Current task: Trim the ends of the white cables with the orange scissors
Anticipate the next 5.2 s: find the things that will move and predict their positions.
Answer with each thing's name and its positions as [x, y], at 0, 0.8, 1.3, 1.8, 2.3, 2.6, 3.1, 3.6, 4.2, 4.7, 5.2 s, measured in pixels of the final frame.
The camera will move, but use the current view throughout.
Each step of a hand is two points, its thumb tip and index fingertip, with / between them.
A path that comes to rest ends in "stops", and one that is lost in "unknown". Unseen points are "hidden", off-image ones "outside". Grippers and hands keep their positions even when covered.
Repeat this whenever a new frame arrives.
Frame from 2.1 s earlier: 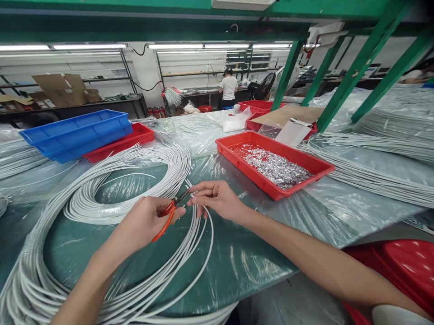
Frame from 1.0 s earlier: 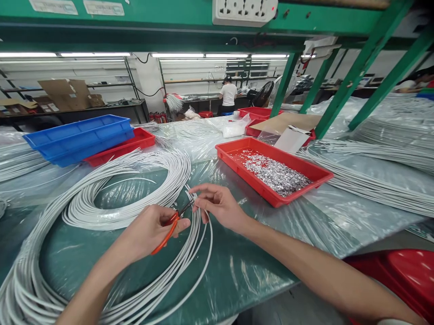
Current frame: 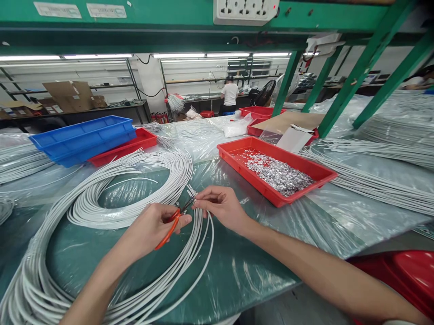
orange-handled scissors: [175, 219] [177, 216] [179, 216] [169, 208] [179, 214] [179, 215] [180, 218] [179, 218] [180, 218] [173, 208] [175, 211]
left hand: [189, 219]/[177, 232] [189, 218]/[169, 226] [189, 218]/[169, 225] [181, 205]/[165, 218] [192, 216]/[169, 226] [193, 216]/[172, 227] [192, 220]/[175, 230] [195, 221]/[184, 234] [197, 218]/[185, 233] [185, 207]/[169, 219] [188, 212]/[166, 220]
right hand: [194, 204]/[196, 201] [194, 202]/[196, 203] [194, 204]/[196, 206] [197, 199]/[199, 200] [198, 198]/[198, 197] [198, 198]/[198, 197] [195, 202]/[195, 202] [199, 200]/[196, 204] [197, 200]/[198, 201] [198, 196]/[196, 192] [198, 198]/[192, 187]

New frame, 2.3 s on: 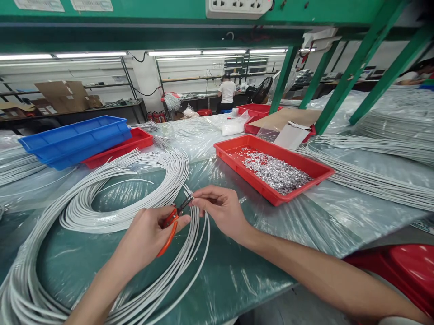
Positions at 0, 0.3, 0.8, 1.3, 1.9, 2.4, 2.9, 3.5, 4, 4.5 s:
orange-handled scissors: [174, 217] [173, 217] [174, 220] [174, 221] [175, 220] [167, 211] [169, 214] [170, 213] [170, 213] [171, 217]
left hand: [187, 218]/[163, 230] [187, 218]/[166, 230] [187, 222]/[169, 233] [190, 223]/[179, 237] [191, 220]/[180, 236] [179, 209]/[163, 221] [183, 214]/[160, 223] [182, 215]/[157, 224] [181, 215]/[156, 224] [185, 219]/[162, 228]
right hand: [192, 200]/[192, 198] [192, 200]/[192, 199] [190, 204]/[189, 204] [193, 202]/[190, 206] [191, 202]/[192, 203] [192, 198]/[190, 193] [192, 200]/[186, 188] [191, 201]/[186, 191] [191, 202]/[185, 191] [192, 199]/[193, 194]

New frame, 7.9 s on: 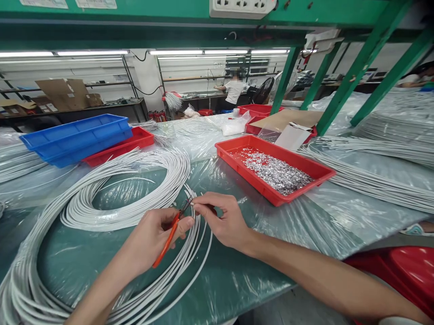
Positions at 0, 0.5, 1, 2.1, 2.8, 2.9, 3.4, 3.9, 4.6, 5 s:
orange-handled scissors: [176, 223] [164, 215] [165, 216] [167, 218] [168, 217] [167, 218] [166, 217] stops
long white cable: [204, 261] [207, 259] [208, 268] [205, 269] stops
left hand: [193, 220]/[183, 236] [183, 203]/[174, 224] [187, 207]/[185, 213] [190, 209]/[184, 217] [189, 212]/[183, 218] [189, 215]/[181, 219] [186, 214]/[181, 220] [186, 209]/[179, 220] [186, 214]/[176, 222] [184, 214]/[177, 221]
right hand: [195, 204]/[189, 209] [196, 198]/[193, 204] [189, 210]/[188, 218] [190, 213]/[188, 221] [191, 211]/[188, 219] [191, 212]/[188, 220] [188, 211]/[185, 218] [190, 212]/[186, 218] [187, 214]/[185, 221] [186, 214]/[182, 219]

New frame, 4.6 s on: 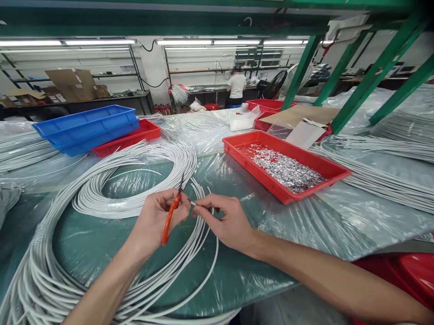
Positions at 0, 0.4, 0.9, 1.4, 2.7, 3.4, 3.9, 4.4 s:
orange-handled scissors: [174, 207] [173, 206] [161, 197] [157, 198] [167, 200] [169, 199] [169, 204] [166, 197]
long white cable: [214, 263] [214, 263] [212, 260] [211, 278] hidden hidden hidden hidden
long white cable: hidden hidden hidden [203, 239] [203, 239] [203, 239] [203, 239] [207, 250]
left hand: [195, 205]/[186, 213] [193, 206]/[186, 213] [181, 191]/[170, 208] [172, 186]/[168, 196] [179, 194]/[175, 201] [178, 196]/[169, 204] [181, 192]/[174, 203] [182, 191]/[173, 203]
right hand: [196, 206]/[193, 213] [196, 206]/[191, 211] [199, 194]/[198, 200] [213, 200]/[218, 203] unknown

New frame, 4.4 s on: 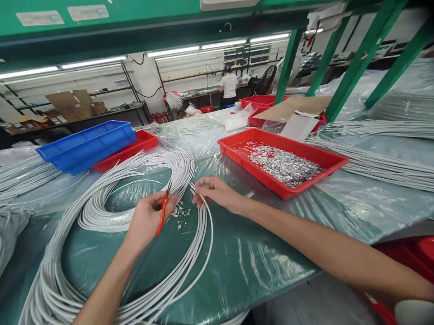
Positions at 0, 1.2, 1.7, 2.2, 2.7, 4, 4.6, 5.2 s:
orange-handled scissors: [163, 207] [172, 214] [174, 216] [175, 216] [175, 218] stops
left hand: [178, 199]/[171, 212] [184, 208]/[171, 217] [189, 210]/[175, 225] [193, 210]/[180, 227] [193, 214]/[183, 231] [194, 218]/[183, 231] [195, 216]/[185, 233] [192, 216]/[182, 229]
right hand: [195, 190]/[193, 192] [192, 188]/[192, 200] [192, 192]/[190, 201] [191, 194]/[189, 206] [190, 200]/[198, 205] [193, 201]/[197, 211] [191, 202]/[196, 209] [188, 200]/[191, 214]

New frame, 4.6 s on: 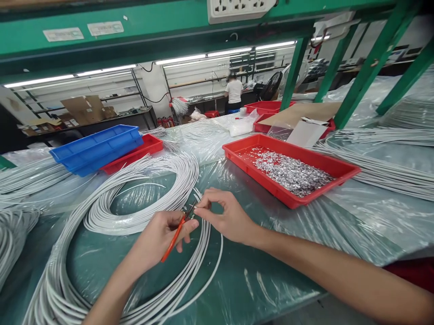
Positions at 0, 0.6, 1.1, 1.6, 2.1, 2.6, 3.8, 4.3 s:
orange-handled scissors: [180, 227] [179, 227] [177, 227] [176, 227] [178, 229] [177, 230] [175, 228] [167, 220]
left hand: [199, 223]/[189, 240] [196, 223]/[185, 236] [198, 224]/[186, 241] [194, 223]/[182, 240] [197, 223]/[183, 241] [199, 224]/[187, 241] [194, 219]/[182, 239] [187, 212]/[186, 220]

